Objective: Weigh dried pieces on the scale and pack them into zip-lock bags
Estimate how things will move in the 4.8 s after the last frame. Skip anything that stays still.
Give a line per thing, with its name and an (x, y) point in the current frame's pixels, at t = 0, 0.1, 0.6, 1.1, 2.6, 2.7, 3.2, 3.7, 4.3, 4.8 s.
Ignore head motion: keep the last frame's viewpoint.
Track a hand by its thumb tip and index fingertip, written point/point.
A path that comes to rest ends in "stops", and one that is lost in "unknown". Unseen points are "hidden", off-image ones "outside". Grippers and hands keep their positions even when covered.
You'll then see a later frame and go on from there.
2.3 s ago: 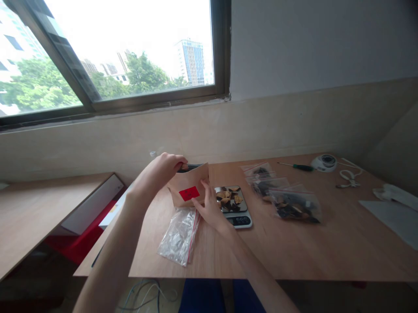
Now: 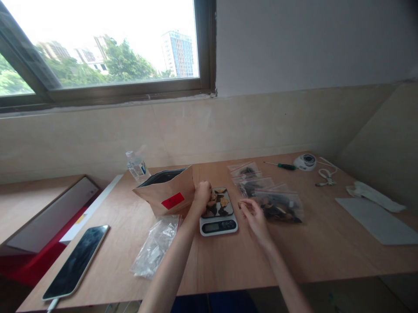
clear zip-lock bag: (155, 246) (155, 246) (155, 246) (155, 246) (169, 238) (183, 236) (164, 241) (164, 237) (166, 239) (170, 236)
dark dried peel piece: hidden hidden (234, 223) hidden (268, 234) stops
small tan dried peel piece: (240, 205) (239, 205) (240, 189) (206, 191) hidden hidden hidden hidden hidden hidden
left hand: (209, 189)/(212, 191) (208, 188)/(212, 190) (233, 220)/(239, 222) (251, 255)/(258, 256) (172, 259)/(171, 256) (183, 263)/(181, 259) (157, 270)/(155, 263) (163, 261)/(161, 253) (162, 262)/(161, 256) (166, 259)/(165, 251)
right hand: (242, 204)/(241, 202) (240, 203)/(240, 200) (241, 192)/(241, 189) (208, 191)/(208, 192) (219, 265)/(212, 260) (207, 274)/(199, 266) (214, 193)/(209, 195) (215, 192)/(210, 192) (208, 191)/(209, 191) (220, 200)/(215, 201)

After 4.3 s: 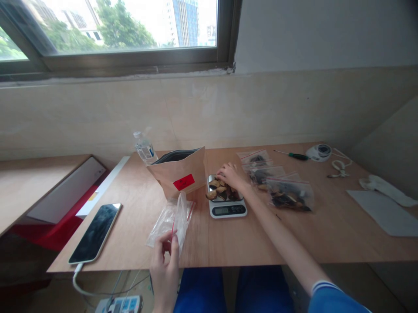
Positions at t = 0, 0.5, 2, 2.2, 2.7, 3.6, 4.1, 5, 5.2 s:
clear zip-lock bag: (180, 218) (183, 217) (187, 209) (196, 205) (209, 211) (205, 215) stops
left hand: (177, 239)/(174, 233) (181, 236)/(178, 229) (180, 219)/(177, 211) (190, 218)/(191, 221) (205, 216)/(203, 207) (198, 218)/(201, 220) (206, 216)/(207, 205) (202, 216)/(204, 224) (202, 215)/(204, 224)
right hand: (217, 176)/(218, 176) (233, 185)/(227, 186) (235, 197)/(233, 187) (232, 196)/(230, 184) (233, 194)/(234, 189) (242, 187)/(242, 183) (216, 207)/(213, 199) (232, 191)/(228, 188) (236, 189)/(230, 188)

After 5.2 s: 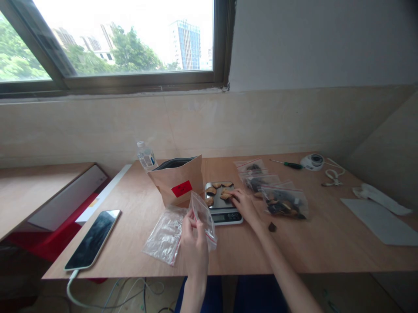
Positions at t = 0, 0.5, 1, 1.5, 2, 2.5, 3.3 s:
bunch of dried peel pieces: (224, 196) (213, 197) (208, 212) (204, 216) stops
left hand: (198, 220)/(200, 229) (204, 219)/(206, 225) (206, 224)/(209, 229) (202, 224)/(206, 231) (201, 217)/(204, 223) (201, 214)/(204, 221) (200, 216)/(204, 217)
right hand: (232, 197)/(227, 195) (216, 199)/(211, 198) (210, 216)/(201, 198) (211, 199)/(206, 192) (214, 198)/(211, 199) (215, 200)/(211, 197) (205, 207)/(203, 196)

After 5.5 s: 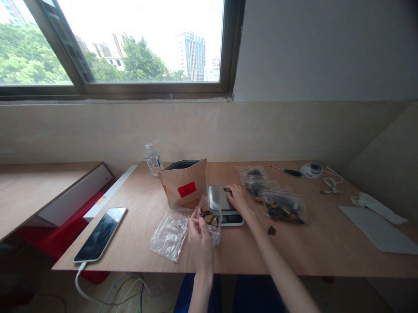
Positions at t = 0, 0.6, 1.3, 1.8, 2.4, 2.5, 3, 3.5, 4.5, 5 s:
clear zip-lock bag: hidden hidden (219, 225) (221, 228) (224, 227) (224, 227) (225, 230) (225, 231) (225, 234) (222, 230)
bunch of dried peel pieces: hidden hidden (217, 228) (221, 233) (224, 231) (224, 231) (224, 233) (225, 233) (227, 238) (223, 232)
right hand: (229, 192)/(224, 189) (218, 197)/(215, 192) (232, 220)/(220, 219) (241, 217)/(229, 216) (245, 216)/(243, 215) (245, 216)/(243, 215) (245, 217)/(243, 217) (240, 218)/(238, 217) (231, 220)/(227, 229) (230, 220)/(227, 224)

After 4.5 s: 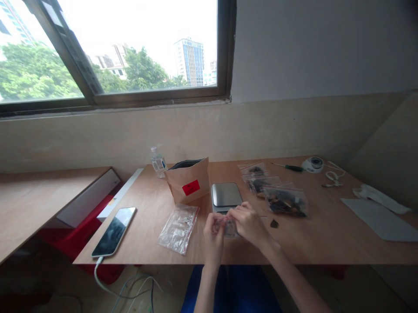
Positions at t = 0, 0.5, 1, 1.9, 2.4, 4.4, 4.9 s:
brown paper pouch with red label: (189, 180) (189, 180) (189, 180) (189, 180) (189, 180) hidden (193, 189)
clear zip-lock bag: (228, 224) (225, 221) (230, 227) (290, 201) (287, 195) stops
dark dried peel piece: (274, 223) (274, 223) (274, 223) (274, 223) (274, 224) (234, 194) (234, 194)
bunch of dried peel pieces: (229, 228) (226, 223) (230, 229) (284, 205) (286, 198) stops
left hand: (225, 219)/(225, 221) (215, 215)/(215, 217) (210, 213)/(215, 217) (205, 211)/(212, 214) (176, 182)/(176, 174) unknown
right hand: (233, 214)/(230, 222) (232, 213)/(230, 218) (246, 213)/(242, 217) (288, 207)/(292, 195) (271, 224)/(269, 219) (261, 228)/(257, 220) (196, 214)/(192, 198)

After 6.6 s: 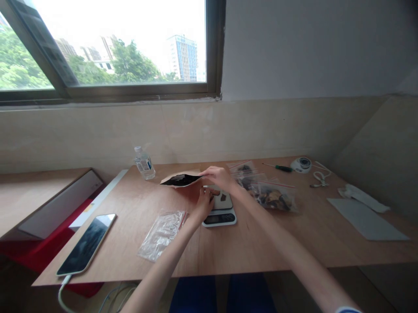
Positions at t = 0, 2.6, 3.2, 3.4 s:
brown paper pouch with red label: (185, 184) (187, 192) (192, 190) (191, 187)
left hand: (211, 200)/(215, 192) (183, 196)/(185, 191) (182, 189)/(183, 186) (182, 186)/(182, 183)
right hand: (204, 176)/(199, 176) (189, 201)/(179, 204) (217, 191)/(216, 180) (225, 190)/(229, 182)

